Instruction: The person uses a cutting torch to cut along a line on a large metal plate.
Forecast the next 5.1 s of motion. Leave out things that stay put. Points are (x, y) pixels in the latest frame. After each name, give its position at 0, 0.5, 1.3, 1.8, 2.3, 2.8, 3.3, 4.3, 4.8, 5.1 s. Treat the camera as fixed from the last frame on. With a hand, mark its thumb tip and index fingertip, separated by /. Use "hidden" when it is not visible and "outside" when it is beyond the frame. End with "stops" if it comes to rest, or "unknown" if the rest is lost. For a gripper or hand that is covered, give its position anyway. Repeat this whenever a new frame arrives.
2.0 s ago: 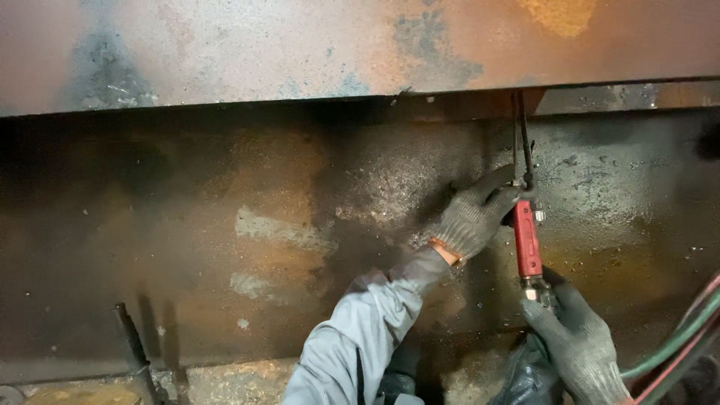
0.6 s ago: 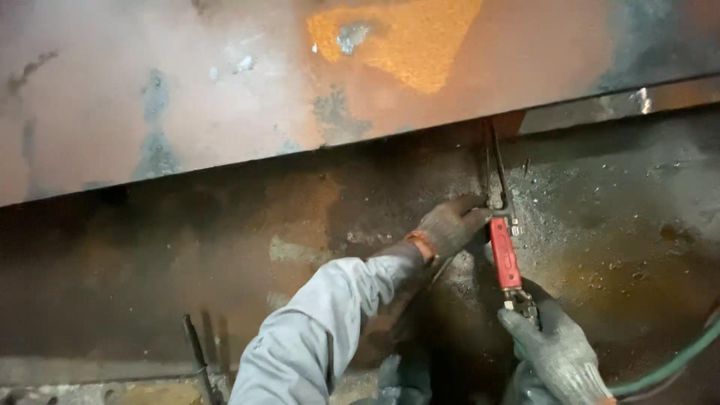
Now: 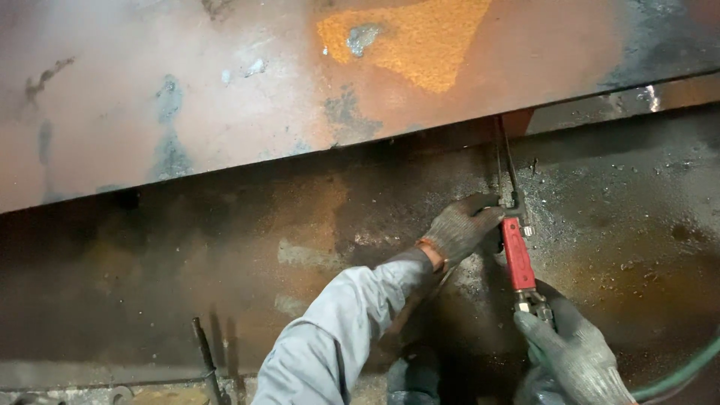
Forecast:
left hand: (500, 213)/(494, 200) (502, 210)/(493, 200) (498, 212)/(494, 201) (530, 232)/(501, 256) (528, 236)/(524, 247) (499, 217)/(499, 216) (499, 211)/(493, 208) (501, 215)/(491, 218) (498, 214)/(493, 212) (499, 212)/(496, 208)
right hand: (521, 318)/(535, 324) (520, 318)/(536, 327) (521, 317)/(540, 302) (516, 319)/(537, 306) (515, 319)/(538, 295) (519, 317)/(539, 307) (524, 311)/(541, 294) stops

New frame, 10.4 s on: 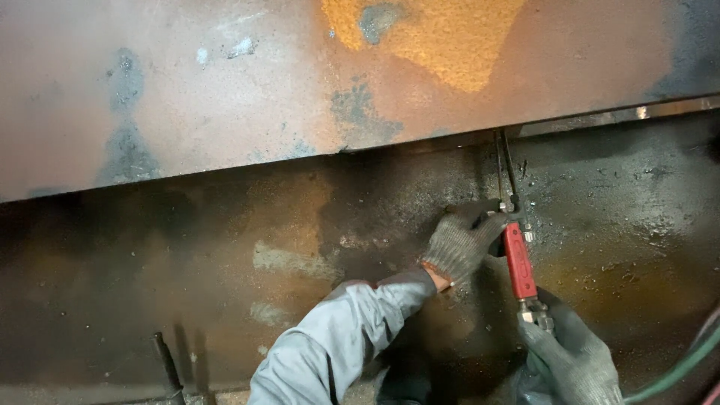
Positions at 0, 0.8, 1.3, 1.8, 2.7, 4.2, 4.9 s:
right hand: (528, 326)/(539, 304) (526, 324)/(541, 299) (526, 321)/(542, 303) (525, 324)/(541, 301) (523, 326)/(540, 323) (524, 325)/(537, 313) (524, 325)/(540, 302)

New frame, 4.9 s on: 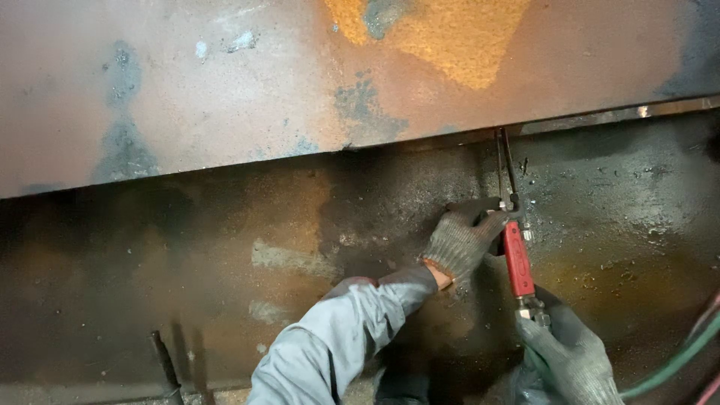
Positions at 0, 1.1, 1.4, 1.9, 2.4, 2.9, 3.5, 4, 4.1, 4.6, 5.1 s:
left hand: (501, 217)/(498, 210) (498, 220)/(494, 217) (498, 213)/(492, 207) (495, 215)/(493, 208) (492, 212)/(491, 207) (491, 212)/(491, 209) (489, 216)/(487, 212) stops
right hand: (522, 320)/(538, 297) (519, 317)/(539, 298) (519, 319)/(540, 299) (520, 325)/(536, 296) (517, 322)/(538, 290) (517, 323)/(540, 296) (512, 324)/(534, 331) (514, 324)/(537, 310) (513, 326)/(536, 316) (513, 328)/(533, 321) (511, 326)/(533, 306)

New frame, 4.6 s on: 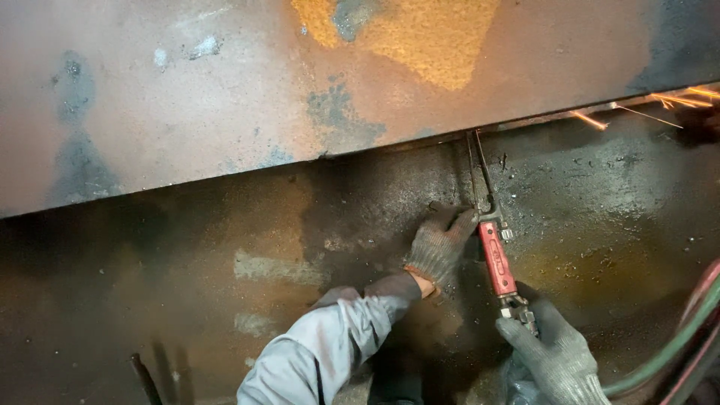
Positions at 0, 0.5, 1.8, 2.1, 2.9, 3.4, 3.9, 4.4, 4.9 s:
right hand: (502, 325)/(521, 316) (500, 323)/(520, 301) (500, 324)/(521, 302) (499, 324)/(519, 300) (500, 327)/(519, 309) (497, 325)/(520, 300) (499, 329)/(519, 309) (497, 328)/(519, 306) (496, 327)/(522, 302)

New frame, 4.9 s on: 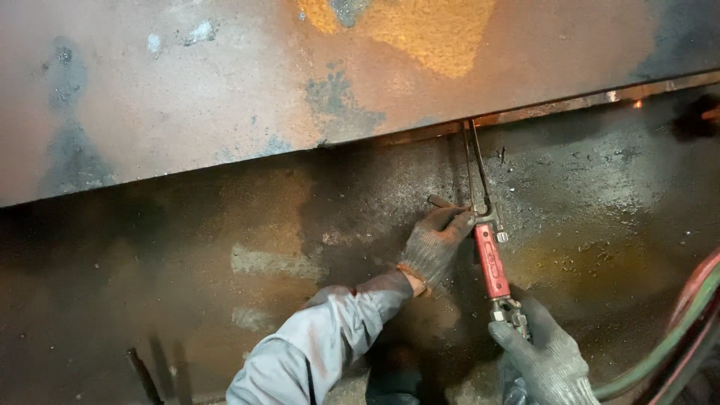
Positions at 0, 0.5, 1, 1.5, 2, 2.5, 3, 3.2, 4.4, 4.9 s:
right hand: (492, 323)/(518, 299) (494, 327)/(518, 295) (492, 328)/(518, 296) (491, 329)/(517, 299) (491, 331)/(522, 304) (488, 332)/(515, 303) stops

